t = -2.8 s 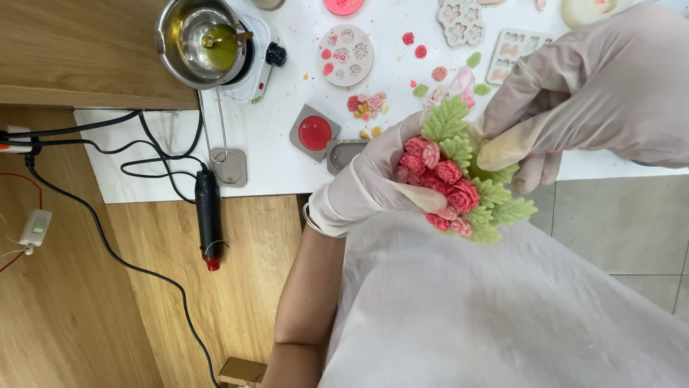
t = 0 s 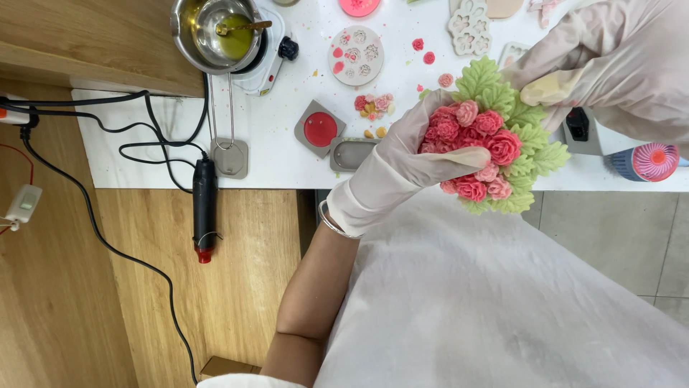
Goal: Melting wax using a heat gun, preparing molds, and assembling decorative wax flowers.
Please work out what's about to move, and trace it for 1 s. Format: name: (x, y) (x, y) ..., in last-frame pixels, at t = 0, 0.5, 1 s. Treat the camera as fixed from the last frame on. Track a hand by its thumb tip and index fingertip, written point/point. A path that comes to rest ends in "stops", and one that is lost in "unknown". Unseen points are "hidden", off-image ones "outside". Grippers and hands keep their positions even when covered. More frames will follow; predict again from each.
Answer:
pink wax flower bouquet with green leaves: (490, 138) (496, 140) (493, 153)
left hand: (483, 161)/(477, 109) (491, 162)/(484, 110) (483, 185)/(487, 108)

